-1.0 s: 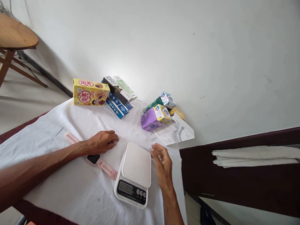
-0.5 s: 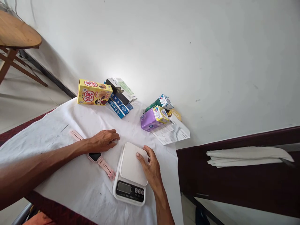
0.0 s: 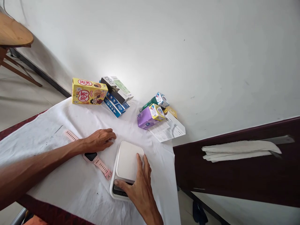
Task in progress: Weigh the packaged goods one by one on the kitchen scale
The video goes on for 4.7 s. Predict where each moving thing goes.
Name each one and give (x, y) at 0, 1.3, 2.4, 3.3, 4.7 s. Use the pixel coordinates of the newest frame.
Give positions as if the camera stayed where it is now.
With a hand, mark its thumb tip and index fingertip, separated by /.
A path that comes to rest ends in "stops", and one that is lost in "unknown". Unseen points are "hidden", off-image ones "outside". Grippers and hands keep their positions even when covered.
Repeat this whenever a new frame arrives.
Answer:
white kitchen scale: (127, 170) (129, 158) (124, 150) stops
blue toothpaste box: (118, 103) (118, 103) (118, 103) (124, 112) (142, 145)
left hand: (111, 142)/(115, 141) (113, 141)/(116, 140) (117, 140)/(113, 140) stops
right hand: (119, 176)/(139, 154) (132, 147)/(144, 138) (126, 122)/(136, 118) (131, 121)/(138, 118) (141, 154)/(148, 145)

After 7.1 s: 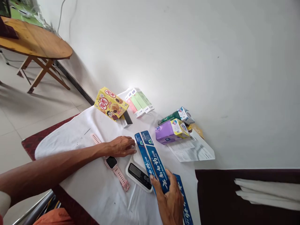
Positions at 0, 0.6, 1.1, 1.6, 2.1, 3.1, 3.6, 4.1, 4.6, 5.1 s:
blue toothpaste box: (152, 161) (157, 163) (185, 180) (198, 214) (204, 221) stops
black and white R&O box: (125, 119) (125, 119) (125, 119) (125, 119) (125, 119) (138, 115) (148, 155) (149, 157) (205, 202) (205, 197)
right hand: (154, 174)/(164, 169) (152, 169)/(164, 158) (178, 186)/(191, 180) (190, 212)/(201, 210) (162, 158)/(170, 149) (136, 123)/(140, 123) (149, 164)/(152, 159) (149, 165)/(154, 159) (201, 208)/(214, 209) (201, 204)/(206, 200)

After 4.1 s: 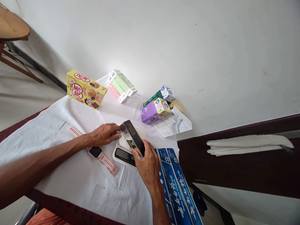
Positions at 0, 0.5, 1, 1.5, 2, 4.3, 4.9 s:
black and white R&O box: (133, 139) (183, 166) (182, 162) (186, 162) (187, 163) (189, 178) (189, 178)
yellow snack box: (86, 89) (86, 89) (86, 89) (86, 89) (86, 89) hidden (190, 131)
right hand: (134, 146)/(139, 140) (180, 172)/(190, 169) (180, 169)/(185, 164) (188, 168)/(184, 164) (183, 170)/(187, 164) unknown

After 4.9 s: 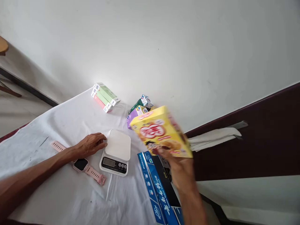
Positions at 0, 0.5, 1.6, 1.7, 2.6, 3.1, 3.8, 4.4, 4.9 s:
yellow snack box: (160, 133) (128, 146) (166, 136) (168, 135) (151, 134) stops
right hand: (159, 147)/(166, 135) (130, 161)/(133, 146) unknown

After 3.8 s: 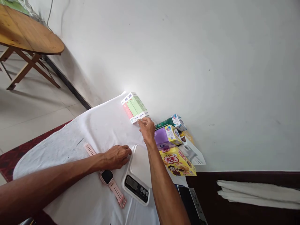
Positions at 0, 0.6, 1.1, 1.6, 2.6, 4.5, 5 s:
light green and white box: (140, 104) (138, 104) (139, 103) (143, 117) (166, 186) hidden hidden
left hand: (128, 158)/(130, 158) (127, 158)/(130, 158) (127, 158)/(130, 159) (127, 159)/(130, 158) (131, 154)/(131, 152) (125, 139)/(125, 138) (122, 138)/(124, 138)
right hand: (138, 119)/(140, 120) (140, 115)/(144, 116) (137, 112)/(143, 111) unknown

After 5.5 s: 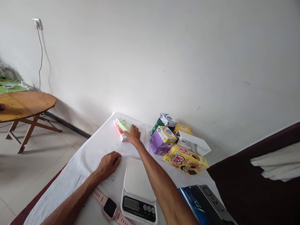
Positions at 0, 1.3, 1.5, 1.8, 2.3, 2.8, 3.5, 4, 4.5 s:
light green and white box: (126, 126) (132, 170) (132, 171) (153, 188) outside outside outside stops
pink floral box: (119, 131) (119, 131) (119, 131) (119, 131) (119, 131) (119, 131) (120, 127) (129, 147) (137, 177)
right hand: (125, 130)/(129, 127) (133, 183)/(144, 169) (134, 186)/(142, 172) (156, 202)/(164, 188) outside outside (120, 133)/(125, 130) (132, 158)/(136, 151) (141, 191)/(151, 178)

